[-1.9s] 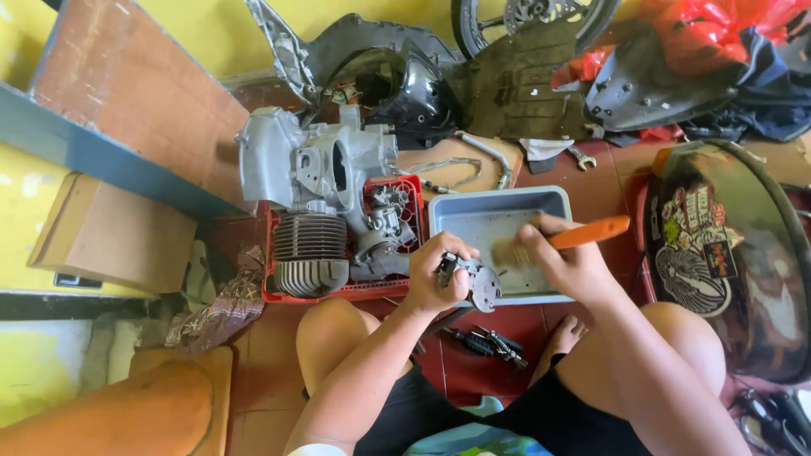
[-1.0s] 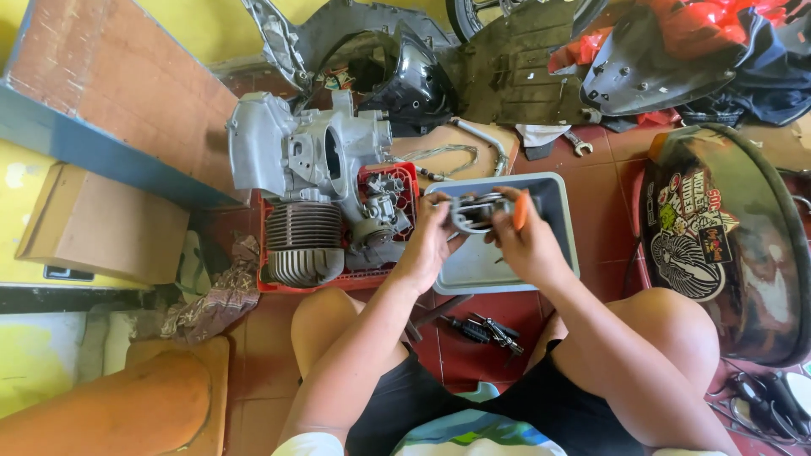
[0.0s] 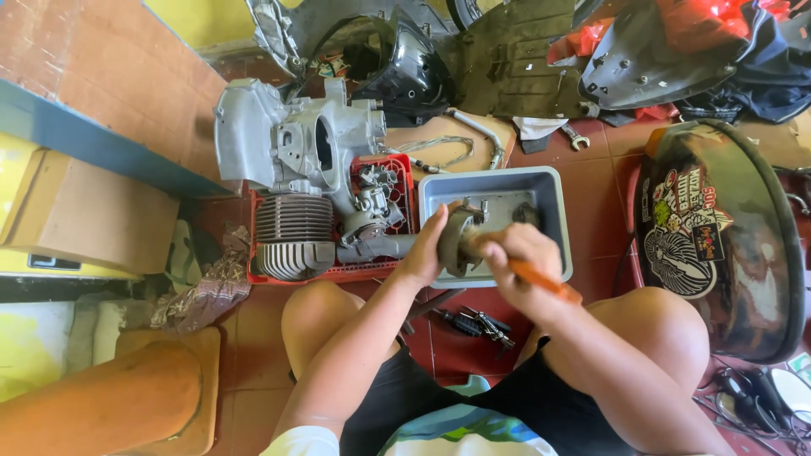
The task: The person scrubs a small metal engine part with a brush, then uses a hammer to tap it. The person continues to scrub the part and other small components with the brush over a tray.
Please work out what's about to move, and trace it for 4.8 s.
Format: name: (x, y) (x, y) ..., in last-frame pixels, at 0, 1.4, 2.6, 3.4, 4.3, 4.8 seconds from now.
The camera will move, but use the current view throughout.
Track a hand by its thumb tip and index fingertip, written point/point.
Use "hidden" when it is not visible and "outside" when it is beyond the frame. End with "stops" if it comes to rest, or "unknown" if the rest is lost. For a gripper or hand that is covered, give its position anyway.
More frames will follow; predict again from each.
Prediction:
orange-handled paintbrush: (520, 269) (515, 273) (522, 246) (520, 250) (566, 244) (543, 254)
gray domed metal engine part: (457, 241) (455, 237) (439, 211) (437, 193) (457, 216) (465, 223)
left hand: (446, 205)/(476, 210) (435, 198)/(472, 206) (411, 181)/(440, 185) (425, 186)/(414, 168) (486, 228)/(446, 186) (485, 228)/(463, 198)
right hand: (487, 243)/(476, 248) (480, 247)/(468, 246) (497, 227)/(483, 231) (496, 228)/(484, 226) (554, 215)/(527, 227) (516, 229)/(500, 249)

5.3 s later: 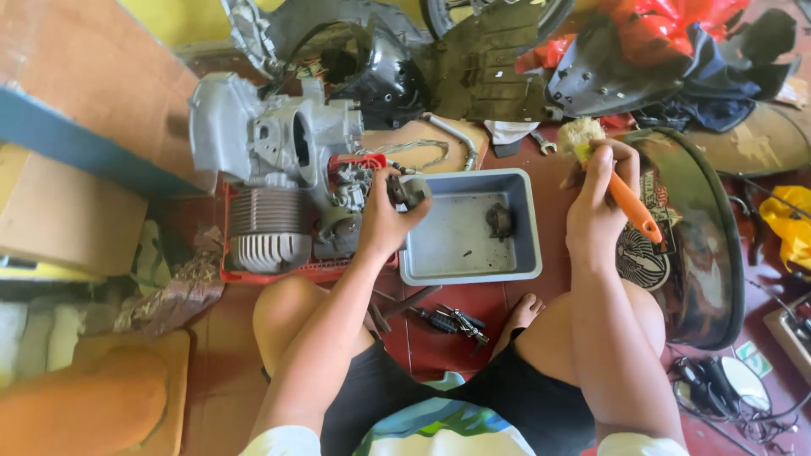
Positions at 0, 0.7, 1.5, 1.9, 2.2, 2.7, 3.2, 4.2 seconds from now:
orange-handled paintbrush: (613, 185) (583, 186) (566, 193) (560, 195) (551, 195) (522, 199) (507, 206) (478, 212)
gray domed metal engine part: (408, 191) (341, 180) (354, 173) (350, 174) (346, 174) (334, 191) (334, 189) (326, 194)
left hand: (428, 199)/(395, 174) (358, 189)/(332, 172) (361, 189)/(346, 170) (345, 196)/(335, 179) (339, 199)/(329, 188) (329, 209)/(318, 208) (319, 202)/(317, 194) (430, 284)/(433, 257)
right hand: (609, 152)/(594, 149) (568, 153)/(555, 152) (545, 163)/(537, 160) (536, 167)/(528, 164) (527, 170)/(520, 168) (495, 176)/(492, 172) (476, 191)/(479, 194) (471, 215)/(479, 221)

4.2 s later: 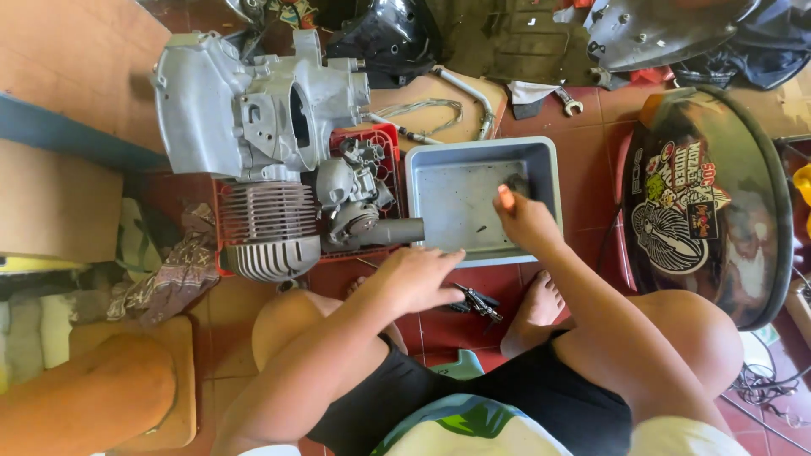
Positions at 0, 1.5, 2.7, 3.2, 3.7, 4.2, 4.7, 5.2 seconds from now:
orange-handled paintbrush: (507, 199) (498, 181) (512, 177) (520, 202) (520, 207) (517, 205) (512, 213) (514, 217)
metal engine housing with dark mechanism: (516, 187) (469, 178) (434, 154) (476, 204) (484, 194) (483, 189) (477, 200) (474, 202)
left hand: (462, 295)/(462, 259) (469, 212)/(435, 164) (442, 175)/(414, 135) (489, 241)/(461, 140) (442, 205)/(470, 184) (433, 175)/(468, 181) (443, 161)/(481, 199) (411, 161)/(477, 181)
right hand: (499, 204)/(506, 208) (478, 194)/(479, 206) (486, 186)/(479, 162) (475, 222)/(468, 219) (480, 235)/(496, 165) (479, 237)/(493, 159) (484, 249)/(489, 167) (489, 249)/(486, 171)

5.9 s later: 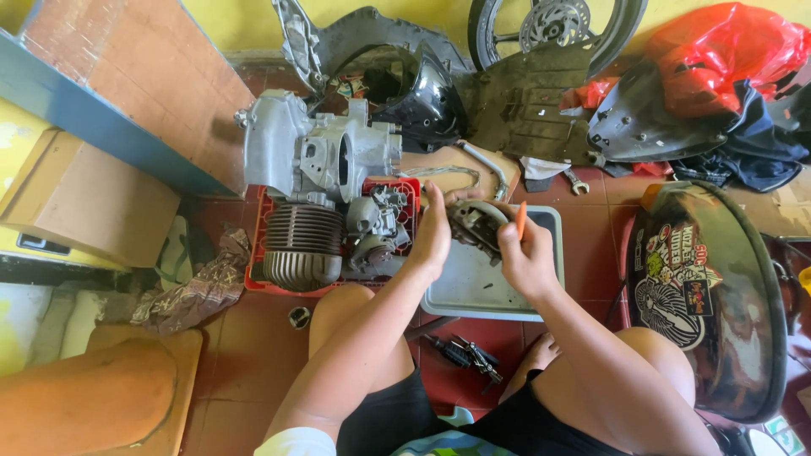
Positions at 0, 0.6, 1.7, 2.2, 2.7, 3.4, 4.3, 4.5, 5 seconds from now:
orange-handled paintbrush: (520, 224) (554, 236) (505, 272) (499, 288) (478, 254) (503, 251) (484, 265) (471, 254) (497, 260)
metal engine housing with dark mechanism: (478, 225) (444, 208) (465, 217) (462, 241) (438, 213) (445, 211) (447, 222) (436, 211) (444, 224)
left hand: (422, 183)/(482, 195) (420, 190)/(431, 166) (469, 237)/(451, 189) (465, 269)/(450, 217) (443, 231)/(421, 190) (450, 229)/(423, 190) (468, 244)/(445, 203) (448, 215)/(424, 182) (455, 225)/(441, 191)
right hand: (509, 227)/(492, 213) (580, 211)/(516, 210) (482, 253)/(477, 249) (478, 287)/(488, 264) (466, 258)/(460, 239) (488, 248)/(477, 231) (472, 272)/(468, 242) (462, 262)/(460, 241) (483, 261)/(467, 241)

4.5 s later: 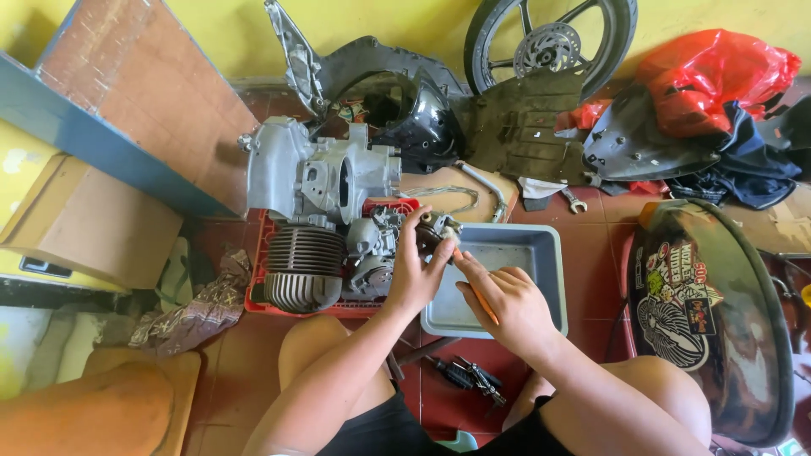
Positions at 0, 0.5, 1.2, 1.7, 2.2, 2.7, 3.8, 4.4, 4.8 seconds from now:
orange-handled paintbrush: (471, 277) (497, 283) (482, 292) (473, 288) (500, 293) (482, 292) (499, 278) (510, 278) (526, 274)
metal engine housing with dark mechanism: (436, 234) (444, 247) (449, 251) (441, 243) (450, 252) (453, 253) (445, 249) (455, 255) (433, 249)
left hand: (448, 238)/(424, 205) (455, 248)/(441, 214) (461, 254)/(452, 227) (446, 243)/(435, 219) (460, 256)/(449, 228) (450, 247)/(450, 226) (423, 233)/(436, 220) (438, 241)/(451, 223) (413, 230)/(426, 221)
right hand: (463, 285)/(460, 264) (483, 284)/(467, 264) (472, 295)/(463, 284) (465, 298)/(458, 289) (479, 295)/(467, 292) (469, 295)/(463, 291) (488, 281)/(479, 270) (498, 270)/(484, 271) (515, 273)/(505, 266)

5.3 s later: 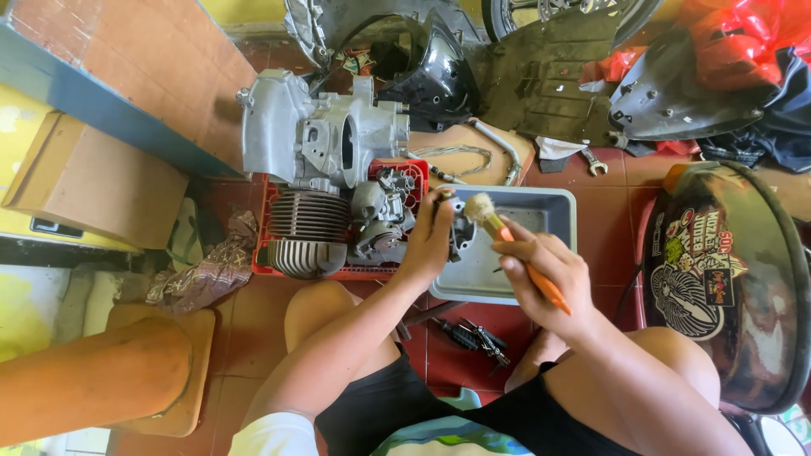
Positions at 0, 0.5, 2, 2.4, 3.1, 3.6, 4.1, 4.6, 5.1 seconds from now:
orange-handled paintbrush: (518, 255) (466, 253) (485, 260) (477, 279) (496, 261) (501, 258) (480, 275) (501, 266) (515, 231)
metal engine housing with dark mechanism: (456, 224) (434, 211) (410, 201) (421, 199) (447, 217) (455, 220) (448, 215) (430, 208) (430, 205)
left hand: (448, 203)/(458, 193) (413, 203)/(417, 182) (374, 176)/(410, 170) (387, 167)/(432, 178) (442, 202)/(436, 190) (471, 225)/(453, 200) (429, 200)/(426, 189) (417, 197)/(411, 183) (437, 191)/(411, 184)
right hand: (505, 257)/(495, 252) (453, 262)/(445, 259) (476, 267)/(467, 260) (459, 282)/(458, 283) (479, 256)/(473, 247) (485, 261)/(474, 259) (464, 285)/(457, 272) (488, 276)/(482, 264) (503, 234)/(496, 225)

